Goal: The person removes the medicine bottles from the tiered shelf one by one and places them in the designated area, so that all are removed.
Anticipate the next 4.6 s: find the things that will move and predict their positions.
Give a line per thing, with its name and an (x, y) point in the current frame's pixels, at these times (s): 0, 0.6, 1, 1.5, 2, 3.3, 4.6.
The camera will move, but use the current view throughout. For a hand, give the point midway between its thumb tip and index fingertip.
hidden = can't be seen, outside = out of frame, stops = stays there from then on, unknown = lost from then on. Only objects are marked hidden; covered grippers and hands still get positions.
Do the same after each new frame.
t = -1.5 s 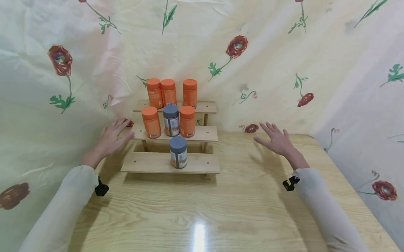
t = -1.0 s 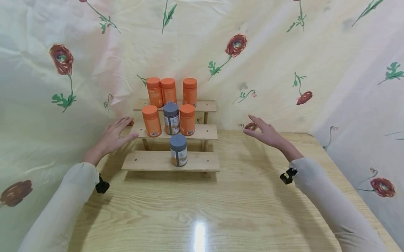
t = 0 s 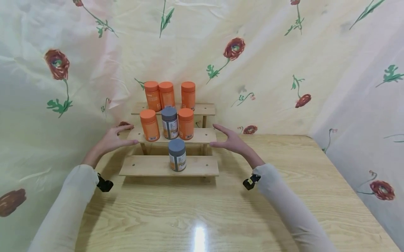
wooden tiered shelf: (172, 141) (174, 141) (182, 142) (196, 142) (204, 142) (222, 142) (224, 142)
orange medicine bottle: (153, 95) (155, 96) (162, 96) (176, 96) (185, 97) (203, 97) (205, 97)
orange medicine bottle: (167, 94) (169, 95) (177, 96) (191, 96) (199, 97) (218, 98) (220, 97)
orange medicine bottle: (188, 95) (190, 96) (198, 96) (212, 97) (220, 97) (238, 98) (241, 98)
left hand: (142, 133) (146, 134) (153, 135) (167, 135) (176, 135) (193, 135) (196, 135)
right hand: (218, 134) (219, 136) (227, 137) (240, 138) (249, 138) (266, 139) (269, 139)

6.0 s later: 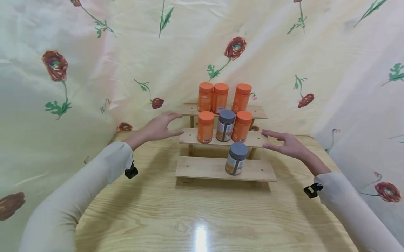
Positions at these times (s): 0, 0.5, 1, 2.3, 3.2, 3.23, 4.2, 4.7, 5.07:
orange medicine bottle: (206, 97) (206, 97) (206, 97) (206, 97) (206, 98) (206, 98) (199, 99) (190, 101) (176, 103)
left hand: (189, 124) (193, 97) (197, 96) (208, 97) (211, 97) (210, 97) (204, 100) (195, 101) (182, 104)

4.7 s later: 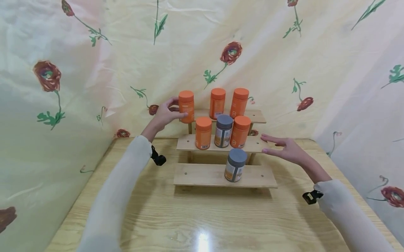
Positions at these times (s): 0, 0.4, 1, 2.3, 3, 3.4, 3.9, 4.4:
orange medicine bottle: (186, 106) (173, 109) (154, 121) (164, 139) (165, 141) stops
left hand: (192, 107) (179, 109) (161, 121) (170, 138) (171, 141) (171, 141) (170, 140) (165, 130)

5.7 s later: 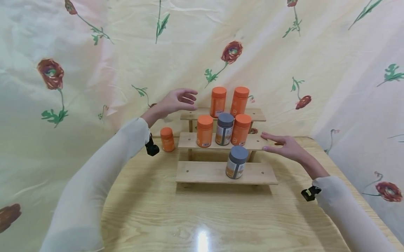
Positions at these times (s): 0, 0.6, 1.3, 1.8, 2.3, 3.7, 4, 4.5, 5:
orange medicine bottle: (218, 102) (218, 102) (218, 102) (219, 103) (218, 102) (195, 106) (189, 108) (177, 110) (164, 113)
left hand: (203, 100) (212, 98) (220, 99) (223, 98) (222, 97) (199, 101) (194, 102) (182, 104) (167, 108)

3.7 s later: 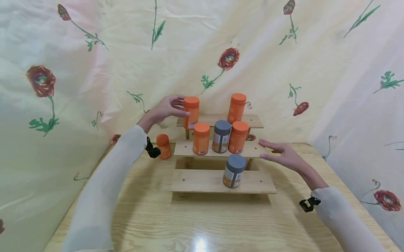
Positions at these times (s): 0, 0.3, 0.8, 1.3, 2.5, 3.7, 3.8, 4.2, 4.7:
orange medicine bottle: (191, 112) (185, 114) (173, 116) (160, 120) (146, 130) (148, 141) (148, 142) stops
left hand: (195, 107) (191, 108) (178, 110) (163, 114) (150, 125) (153, 136) stops

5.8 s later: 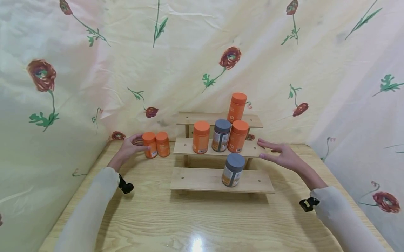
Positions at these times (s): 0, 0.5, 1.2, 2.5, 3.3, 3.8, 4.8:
left hand: (155, 140) (155, 141) (154, 137) (197, 92) (238, 96) (243, 97) (245, 100)

